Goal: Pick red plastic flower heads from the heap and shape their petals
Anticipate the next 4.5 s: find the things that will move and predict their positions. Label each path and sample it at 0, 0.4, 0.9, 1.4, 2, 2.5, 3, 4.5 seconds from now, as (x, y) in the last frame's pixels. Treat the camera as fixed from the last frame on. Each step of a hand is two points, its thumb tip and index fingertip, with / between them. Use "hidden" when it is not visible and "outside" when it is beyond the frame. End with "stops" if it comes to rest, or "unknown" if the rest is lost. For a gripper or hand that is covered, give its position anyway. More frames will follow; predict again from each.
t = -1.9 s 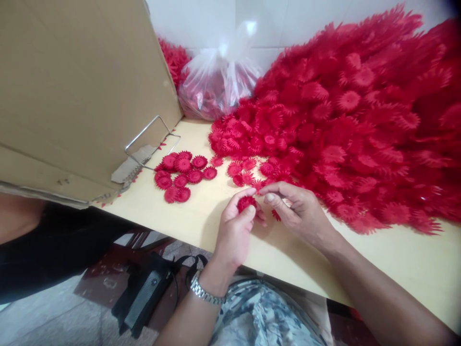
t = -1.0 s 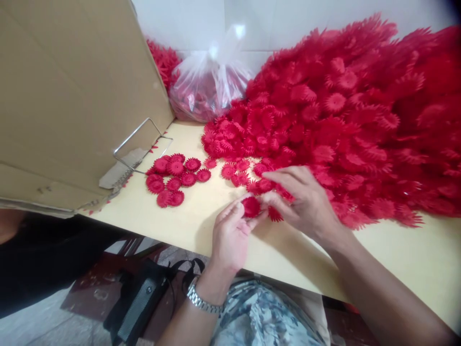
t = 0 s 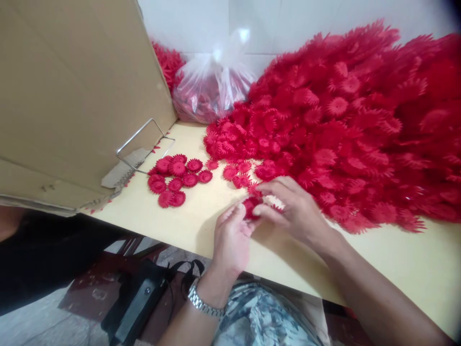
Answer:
red plastic flower head: (251, 208) (255, 212) (251, 212) (246, 210) (252, 214) (246, 211) (254, 217) (253, 215)
left hand: (247, 201)/(255, 198) (253, 206)/(259, 198) (251, 204)/(257, 203) (243, 204)/(249, 205) (251, 209)/(258, 202) (242, 205)/(249, 207) (251, 212)/(258, 203) (248, 212)/(254, 209)
right hand: (260, 201)/(260, 192) (261, 201)/(255, 208) (256, 205)/(253, 210) (275, 187)/(272, 181) (259, 206)/(254, 212) (279, 187)/(272, 182) (258, 206)/(256, 215) (276, 197)/(270, 205)

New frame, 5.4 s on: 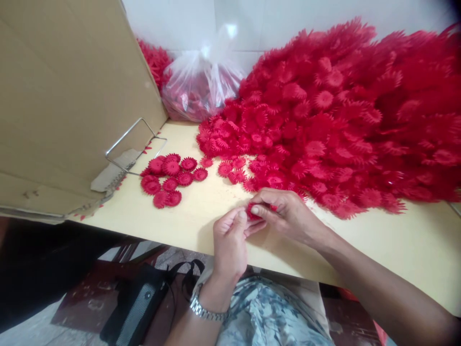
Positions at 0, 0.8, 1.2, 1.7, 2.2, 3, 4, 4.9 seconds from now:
red plastic flower head: (254, 210) (248, 212) (252, 211) (243, 208) (239, 214) (253, 211) (246, 218) (243, 213)
left hand: (250, 208)/(258, 210) (247, 208)/(252, 206) (244, 207)/(247, 210) (238, 203)/(244, 202) (243, 206)/(244, 217) (253, 210)/(257, 226) (246, 203)/(247, 223) (247, 203)/(245, 218)
right hand: (252, 208)/(249, 214) (254, 206)/(250, 213) (270, 188)/(267, 193) (254, 197)/(256, 203) (254, 205)/(255, 216) (267, 200)/(266, 209) (249, 215)/(255, 219) (263, 196)/(263, 196)

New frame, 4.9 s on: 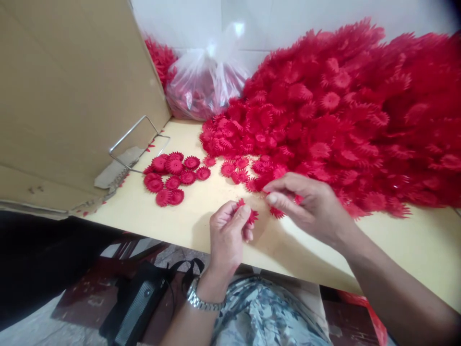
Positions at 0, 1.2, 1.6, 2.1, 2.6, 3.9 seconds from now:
red plastic flower head: (246, 213) (246, 228) (254, 219) (250, 211) (249, 214) (243, 206)
left hand: (251, 203)/(248, 218) (243, 205)/(243, 231) (249, 211)/(251, 232) (249, 211)/(253, 222) (253, 214)/(250, 217) (254, 208)/(251, 215)
right hand: (267, 197)/(267, 196) (257, 211)/(257, 218) (256, 210)/(262, 224) (278, 187)/(272, 178) (251, 219)/(252, 215) (268, 205)/(267, 227)

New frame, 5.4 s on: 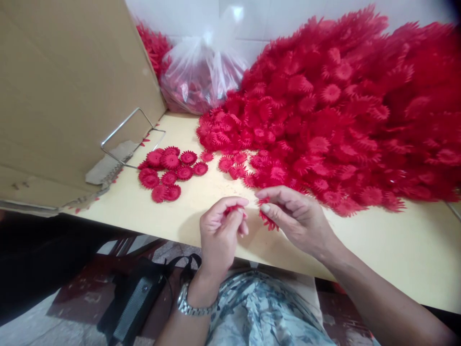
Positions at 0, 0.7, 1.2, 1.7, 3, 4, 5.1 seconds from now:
red plastic flower head: (236, 210) (246, 211) (248, 205) (247, 218) (231, 192) hidden hidden
layered red plastic flower head: (160, 193) (160, 193) (160, 193) (160, 193) (160, 193) (155, 196) (268, 225)
red plastic petal layer: (269, 215) (264, 216) (271, 203) (261, 204) (303, 205) hidden hidden
left hand: (244, 206)/(245, 202) (242, 201)/(240, 209) (243, 198)/(242, 207) (245, 201)/(250, 213) (238, 192)/(236, 198) (159, 197)/(152, 190) (275, 217)/(267, 222)
right hand: (261, 207)/(255, 200) (268, 213)/(264, 208) (276, 196)/(275, 183) (263, 205)/(265, 213) (297, 195)/(305, 212) (283, 201)/(275, 191) (286, 225)/(281, 224)

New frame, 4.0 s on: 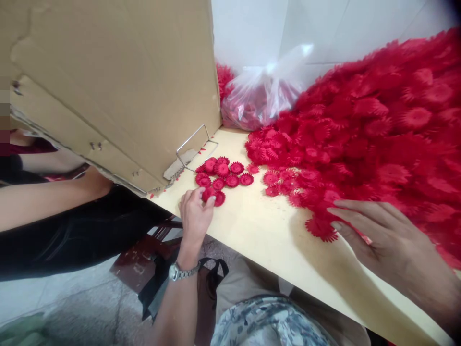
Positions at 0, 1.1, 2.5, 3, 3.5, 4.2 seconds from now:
layered red plastic flower head: (208, 195) (325, 247) hidden hidden hidden hidden
left hand: (210, 197)/(205, 189) (333, 240)/(320, 244) unknown
right hand: (341, 226)/(331, 214) (348, 251)/(339, 249) unknown

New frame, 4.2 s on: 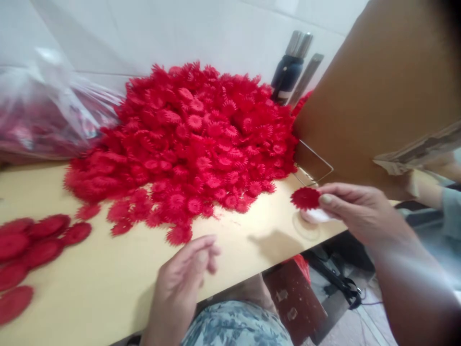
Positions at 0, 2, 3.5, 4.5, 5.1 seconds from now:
layered red plastic flower head: (306, 199) hidden hidden hidden (109, 262)
left hand: (206, 246)/(212, 237) (72, 219)/(127, 179) (71, 216)/(104, 177) (83, 216)/(110, 186) (115, 254)/(112, 237)
right hand: (317, 198)/(312, 197) (112, 233)/(105, 188) (74, 209)/(91, 173) (40, 219)/(58, 175) (131, 217)/(129, 212)

